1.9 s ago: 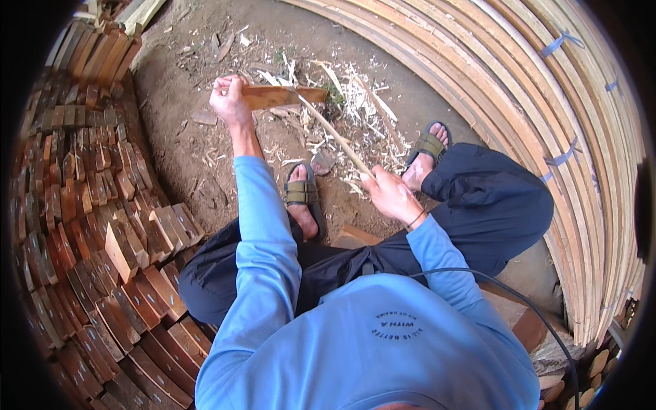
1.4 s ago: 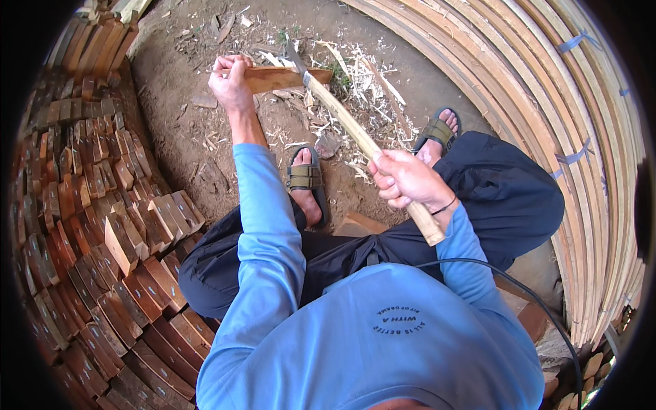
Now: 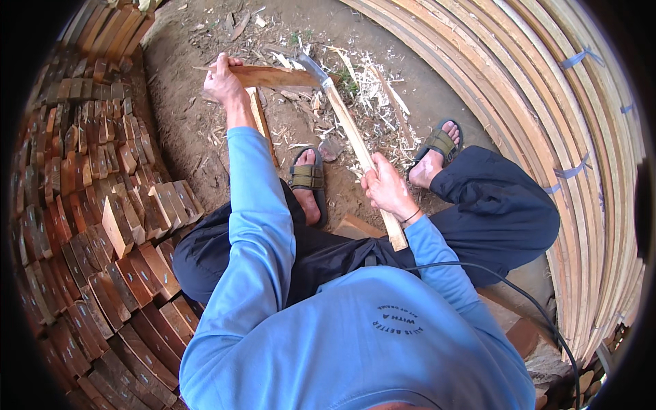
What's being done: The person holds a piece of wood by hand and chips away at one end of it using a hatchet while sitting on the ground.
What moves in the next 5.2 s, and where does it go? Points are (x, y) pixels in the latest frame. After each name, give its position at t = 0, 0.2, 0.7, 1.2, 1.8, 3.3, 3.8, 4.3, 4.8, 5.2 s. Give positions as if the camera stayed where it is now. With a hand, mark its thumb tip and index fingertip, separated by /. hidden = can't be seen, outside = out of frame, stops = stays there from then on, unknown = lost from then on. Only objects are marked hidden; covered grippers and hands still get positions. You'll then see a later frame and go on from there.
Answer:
long-handled hatchet: (355, 138) (352, 137) (339, 142) (336, 138) (342, 145) (339, 152) (335, 157) (337, 142) (333, 150) (335, 143)
left hand: (222, 55)/(227, 61) (224, 56)/(226, 60) (218, 68)/(220, 72) (223, 63)/(225, 67) (226, 60)/(229, 64) stops
right hand: (367, 170)/(365, 168) (364, 167)/(362, 169) (350, 169)/(346, 179) (345, 166)/(341, 174) (348, 174)/(346, 181) (343, 183)/(341, 190) (339, 188)/(339, 194) (339, 174)/(340, 180) (340, 177)/(343, 178) (340, 172)/(345, 175)

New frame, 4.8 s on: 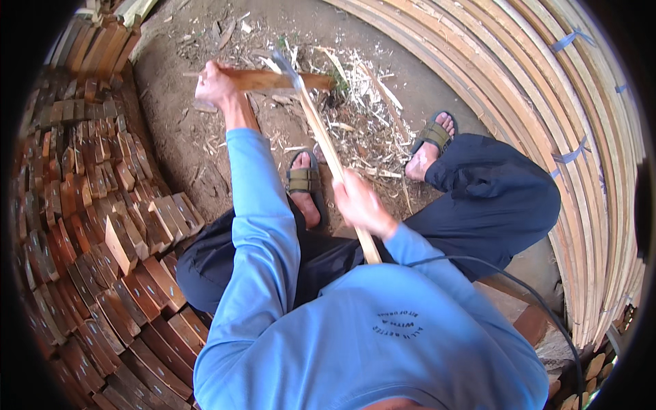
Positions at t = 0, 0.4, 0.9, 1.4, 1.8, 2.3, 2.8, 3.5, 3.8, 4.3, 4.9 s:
long-handled hatchet: (328, 151) (330, 144) (355, 137) (321, 151) (325, 156) (327, 131) (363, 135) (349, 140) (354, 136) (346, 141) (346, 103)
reddish-brown piece of wood: (264, 79) (272, 82) (265, 83) (264, 84) (264, 85) (273, 78) (275, 81) (280, 67) (282, 59) (273, 69) (279, 69)
left hand: (217, 61)/(221, 64) (217, 66)/(220, 68) (212, 67)/(213, 73) (213, 73)/(215, 78) (213, 70)/(215, 76) (230, 61)/(230, 71) (234, 68)/(233, 77) (243, 39)/(246, 43) (244, 27)/(246, 31) (224, 46)/(226, 55) (234, 44)/(235, 52)
right hand: (336, 178)/(340, 179) (337, 173)/(342, 175) (358, 167)/(362, 171) (330, 188)/(336, 187) (331, 191)/(337, 188) (329, 159)/(333, 162) (368, 163)/(368, 171) (368, 184)/(363, 160) (367, 168)/(364, 158) (358, 164)/(367, 167) (361, 150)/(369, 155)

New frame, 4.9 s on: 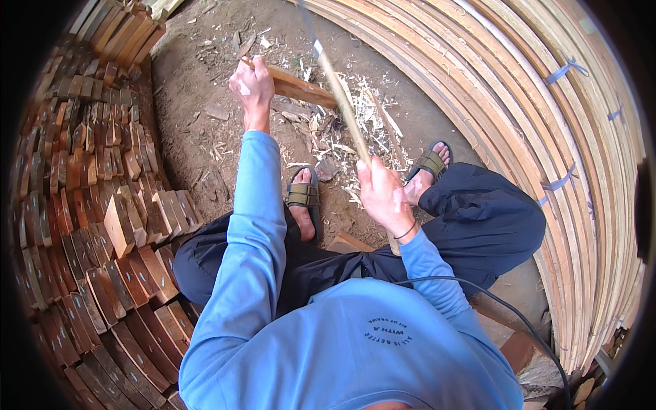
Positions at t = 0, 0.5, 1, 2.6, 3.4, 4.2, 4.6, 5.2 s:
long-handled hatchet: (352, 123) (363, 113) (350, 144) (350, 141) (346, 147) (381, 111) (358, 147) (367, 148)
reddish-brown piece of wood: (293, 86) (295, 84) (302, 82) (304, 81) (295, 84) (299, 86) (305, 83) (309, 74)
left hand: (256, 56)/(256, 64) (260, 55)/(258, 62) (273, 49)/(269, 58) (271, 48)/(268, 58) (261, 55)/(260, 65) (265, 53)/(261, 63) (280, 45)/(272, 57) (305, 71)/(292, 65)
right hand: (361, 167)/(368, 173) (364, 156)/(371, 163) (362, 176)/(367, 185) (359, 173)/(366, 181) (355, 175)/(361, 188) (376, 151)/(380, 165) (373, 170)/(373, 177) (383, 175)/(375, 189)

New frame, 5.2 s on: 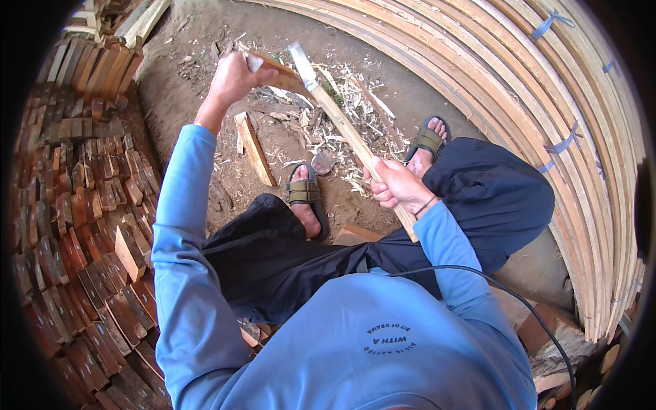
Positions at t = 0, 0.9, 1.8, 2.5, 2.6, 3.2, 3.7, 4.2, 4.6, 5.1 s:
long-handled hatchet: (354, 138) (353, 124) (347, 145) (339, 136) (358, 110) (346, 148) (339, 145) (354, 116) (341, 145) (352, 126)
reddish-brown piece of wood: (281, 76) (280, 84) (274, 90) (267, 94) (270, 97) (278, 91) stops
left hand: (276, 73)/(263, 70) (270, 79)/(248, 76) (258, 87)/(241, 88) (257, 96)/(239, 90) (257, 98)/(239, 91) (268, 93)/(251, 84) (264, 102)/(249, 94) (265, 102)/(248, 95) (266, 98)/(249, 91) (263, 95)/(246, 88)
right hand: (374, 162)/(369, 179) (374, 160)/(371, 182) (359, 167)/(367, 175) (350, 168)/(355, 183) (362, 148)/(366, 165) (360, 165)/(360, 187) (353, 173)/(364, 184) (360, 158)/(366, 170) (360, 161)/(355, 184) (367, 162)/(374, 173)

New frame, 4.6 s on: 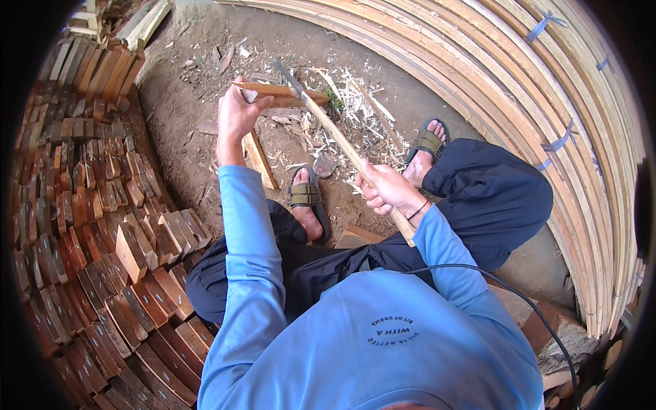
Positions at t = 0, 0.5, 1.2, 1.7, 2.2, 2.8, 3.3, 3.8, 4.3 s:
long-handled hatchet: (345, 146) (356, 126) (353, 144) (346, 148) (375, 144) (346, 150) (370, 125) (306, 23) (249, 27)
reddish-brown piece of wood: (279, 95) (279, 94) (274, 96) (278, 94) (289, 92) (272, 96) (285, 92) (332, 98) (312, 98)
left hand: (272, 99)/(254, 92) (269, 95)/(252, 89) (263, 96)/(248, 92) (267, 93)/(250, 87) (279, 82)/(257, 77) (258, 94)/(242, 84) (279, 84)/(260, 79) (333, 110)/(325, 86) unknown
right hand: (363, 161)/(358, 184) (371, 161)/(377, 172) (367, 163)/(369, 184) (361, 172)/(371, 196) (388, 182)/(400, 192) (358, 163)/(366, 185) (373, 166)/(383, 168) (337, 80)/(340, 67) (307, 85)/(315, 69)

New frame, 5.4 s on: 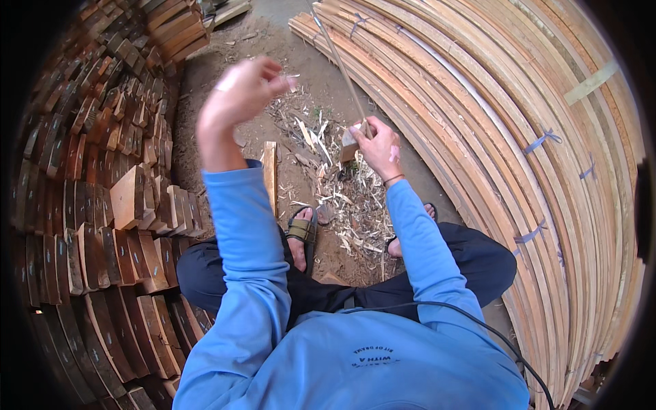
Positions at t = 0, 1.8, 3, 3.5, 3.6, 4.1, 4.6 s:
long-handled hatchet: (345, 75) (352, 200) (355, 195) (392, 173) (379, 173) (374, 182) (370, 195)
reddish-brown piece of wood: (351, 143) (310, 142) (323, 140) (319, 141) (319, 140) (313, 143) (313, 143)
left hand: (290, 82)/(278, 72) (284, 121)/(284, 127) (308, 110)/(310, 121) (302, 106)/(304, 119) (296, 108)/(297, 120) (286, 115)/(288, 124) (290, 115)/(291, 125)
right hand: (353, 130)/(363, 126) (359, 221)/(362, 237) (366, 229)/(365, 212) (395, 206)/(389, 204) (383, 211)/(381, 214) (376, 216)/(376, 231) (374, 219)/(376, 236)

